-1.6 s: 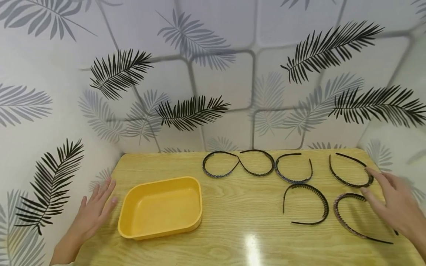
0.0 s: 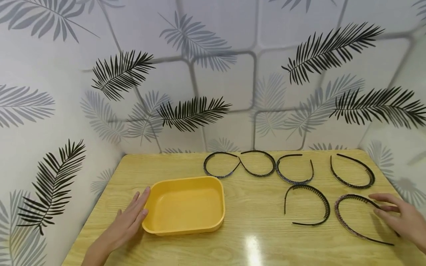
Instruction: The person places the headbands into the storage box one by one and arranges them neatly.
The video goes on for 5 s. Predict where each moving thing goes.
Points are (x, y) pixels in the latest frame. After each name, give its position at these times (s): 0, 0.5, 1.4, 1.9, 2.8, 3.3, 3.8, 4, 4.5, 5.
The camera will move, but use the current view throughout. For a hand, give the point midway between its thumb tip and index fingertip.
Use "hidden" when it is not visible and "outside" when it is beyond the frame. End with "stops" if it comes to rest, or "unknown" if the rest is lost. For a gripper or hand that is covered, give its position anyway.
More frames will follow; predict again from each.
yellow plastic storage box: (184, 205) (213, 201) (244, 198) stops
black toothed headband with pinkish trim: (362, 219) (361, 218) (357, 215) (358, 214) (358, 208) (349, 200) (332, 192) (321, 189) (306, 174) (294, 166)
left hand: (156, 194) (181, 188) (208, 183) (206, 186) stops
right hand: (360, 195) (360, 197) (361, 201) (362, 205) (364, 198) (359, 194) (343, 186) (333, 182) (319, 169) (307, 161)

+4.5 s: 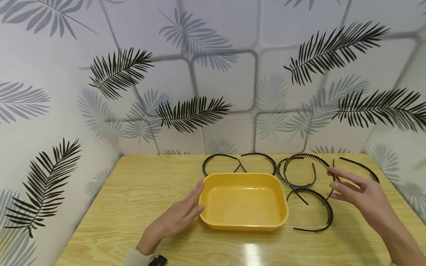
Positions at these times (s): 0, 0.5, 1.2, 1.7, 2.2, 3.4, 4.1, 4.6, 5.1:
black toothed headband with pinkish trim: (309, 177) (296, 169) (275, 168) (265, 174) (251, 181) (230, 197) (228, 200) stops
right hand: (322, 172) (310, 163) (291, 161) (280, 168) (266, 173) (245, 184) (241, 188) (241, 191) (242, 194)

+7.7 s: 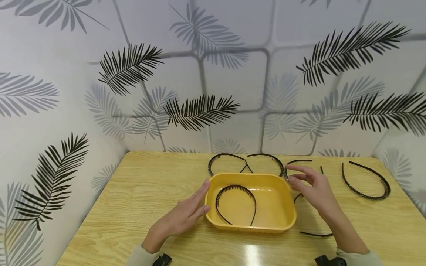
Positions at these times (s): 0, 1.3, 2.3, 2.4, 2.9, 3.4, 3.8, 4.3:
right hand: (283, 169) (348, 158) (373, 170) (376, 171) (377, 178) (374, 181) (374, 184) (377, 184)

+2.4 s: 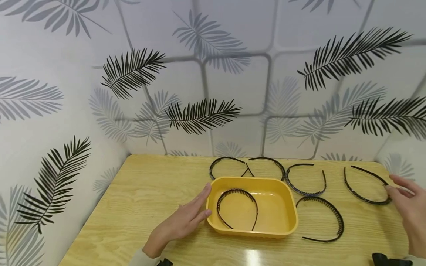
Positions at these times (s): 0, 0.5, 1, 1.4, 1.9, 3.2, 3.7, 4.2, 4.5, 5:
black toothed headband: (368, 185) (368, 185) (368, 185) (368, 185) (368, 187) (367, 177) (361, 171) (355, 164) (349, 162) (334, 162)
right hand: (378, 175) (380, 182) (377, 185) (376, 188) (380, 188) (377, 175) (370, 167) (366, 162) (359, 159) (345, 158)

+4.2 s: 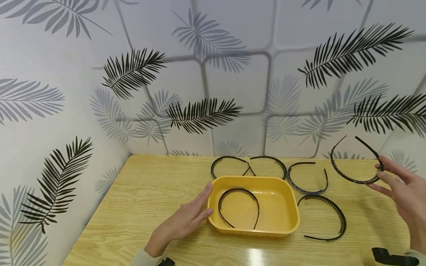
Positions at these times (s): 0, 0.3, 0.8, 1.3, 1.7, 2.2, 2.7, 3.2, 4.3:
black toothed headband: (357, 162) (350, 161) (336, 160) (321, 161) (311, 163) (294, 168) (279, 175) (268, 182) (250, 194)
right hand: (368, 160) (361, 158) (346, 157) (333, 158) (323, 159) (306, 163) (291, 167) (280, 172) (262, 182)

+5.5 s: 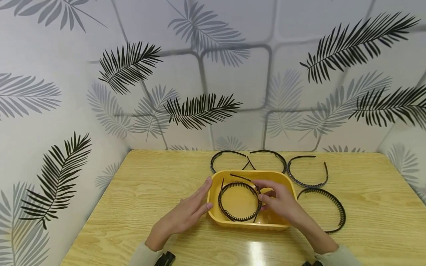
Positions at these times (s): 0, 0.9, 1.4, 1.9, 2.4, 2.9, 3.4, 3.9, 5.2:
right hand: (253, 184) (250, 192) (251, 192) (251, 194) (250, 196) (251, 193) (262, 187) (288, 186) (328, 202)

